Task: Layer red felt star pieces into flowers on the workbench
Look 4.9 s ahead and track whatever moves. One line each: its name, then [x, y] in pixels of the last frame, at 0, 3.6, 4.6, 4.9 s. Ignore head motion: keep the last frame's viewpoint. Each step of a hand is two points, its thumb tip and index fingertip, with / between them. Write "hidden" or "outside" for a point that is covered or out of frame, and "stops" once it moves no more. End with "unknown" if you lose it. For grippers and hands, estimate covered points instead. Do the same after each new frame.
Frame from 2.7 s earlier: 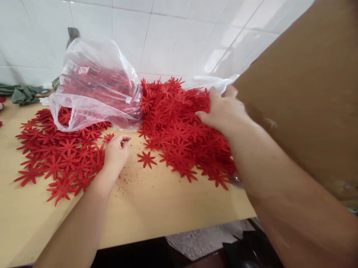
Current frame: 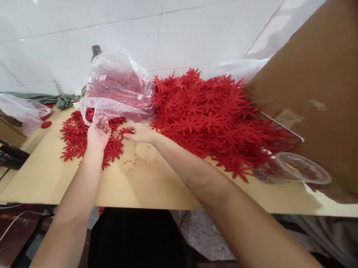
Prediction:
left hand: [102, 120]/[104, 117] [133, 114]/[148, 105] unknown

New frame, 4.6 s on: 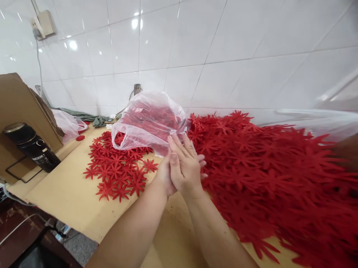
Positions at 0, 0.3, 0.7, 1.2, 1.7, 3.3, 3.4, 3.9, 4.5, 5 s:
small stack of red felt stars: hidden hidden hidden hidden hidden hidden hidden hidden [167, 151] [175, 146]

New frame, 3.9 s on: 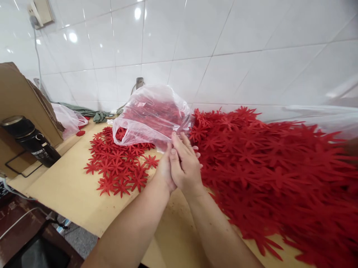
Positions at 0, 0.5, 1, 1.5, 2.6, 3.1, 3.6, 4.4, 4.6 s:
small stack of red felt stars: hidden [171, 147] [179, 142] [166, 155] hidden hidden hidden [178, 158] [183, 157]
left hand: [171, 145]/[190, 140] [178, 147]/[184, 137] [171, 146]/[183, 140] [163, 144]/[170, 141] [180, 148]/[185, 144] [185, 148]/[201, 149] [162, 146]/[176, 140] [179, 150]/[182, 152] [188, 148]/[187, 153]
right hand: [172, 151]/[169, 134] [173, 150]/[170, 132] [175, 147]/[177, 134] [163, 152]/[161, 143] unknown

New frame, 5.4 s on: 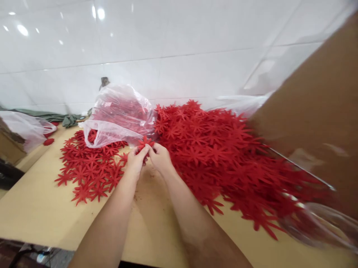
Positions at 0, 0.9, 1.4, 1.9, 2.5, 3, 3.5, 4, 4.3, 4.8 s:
small stack of red felt stars: [145, 146] [140, 147] [145, 146] [151, 148] [151, 148] [160, 153] [157, 152] stops
red felt star: hidden hidden hidden hidden hidden hidden [166, 152] [171, 150] [175, 149] hidden
left hand: [151, 145]/[149, 149] [142, 145]/[139, 148] [147, 147]/[147, 148] [151, 148]/[151, 150] [156, 148]/[152, 151] [168, 154]/[164, 153] [164, 152]/[158, 154] stops
right hand: [146, 145]/[146, 151] [149, 148]/[148, 151] [302, 228]/[338, 238] unknown

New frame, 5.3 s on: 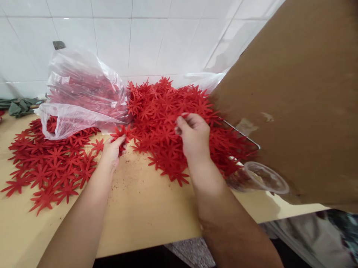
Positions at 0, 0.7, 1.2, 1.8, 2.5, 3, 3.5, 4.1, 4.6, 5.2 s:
small stack of red felt stars: [121, 136] [125, 139] [131, 142] [137, 141] [136, 144] [136, 141] [134, 142] [139, 141] [135, 144] [128, 140]
left hand: [130, 136]/[125, 140] [135, 138]/[129, 141] [137, 140]/[133, 144] [138, 138]/[137, 149] [144, 145]/[141, 145] [145, 146]/[143, 146] [139, 137]/[137, 145] [146, 142]/[141, 141] [144, 144]/[139, 145] [136, 140]/[132, 135]
right hand: [174, 119]/[179, 116] [147, 131]/[149, 139] [170, 125]/[183, 109] [138, 138]/[135, 143] [169, 121]/[181, 109] [139, 140]/[135, 141] [141, 137]/[145, 137] [142, 133]/[147, 146] [147, 131]/[147, 138] [155, 124]/[158, 133]

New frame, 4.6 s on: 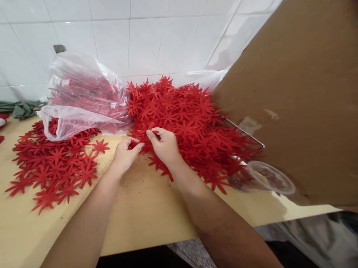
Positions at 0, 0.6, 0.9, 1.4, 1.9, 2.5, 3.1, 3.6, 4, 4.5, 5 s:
small stack of red felt stars: [135, 144] [128, 140] [134, 140] [122, 137] [131, 138] [130, 140] [134, 143] [124, 144] [132, 144] [126, 148] [129, 148]
red felt star: hidden hidden [141, 135] [149, 133] hidden hidden hidden hidden hidden hidden hidden
left hand: [144, 144]/[139, 145] [136, 140]/[132, 135] [137, 137]/[137, 139] [124, 134]/[123, 137] [139, 143]/[133, 139] [135, 140]/[131, 141] [139, 138]/[138, 141] [126, 135]/[122, 140] [138, 138]/[135, 144] [120, 132]/[131, 136] [119, 132]/[135, 133]
right hand: [147, 131]/[147, 138] [155, 124]/[158, 133] [141, 134]/[147, 142] [153, 127]/[156, 133] [139, 138]/[137, 134] [130, 152]/[131, 144] [141, 135]/[154, 145] [156, 126]/[164, 136] [153, 129]/[159, 117] [175, 120]/[186, 104] [134, 145]/[131, 146]

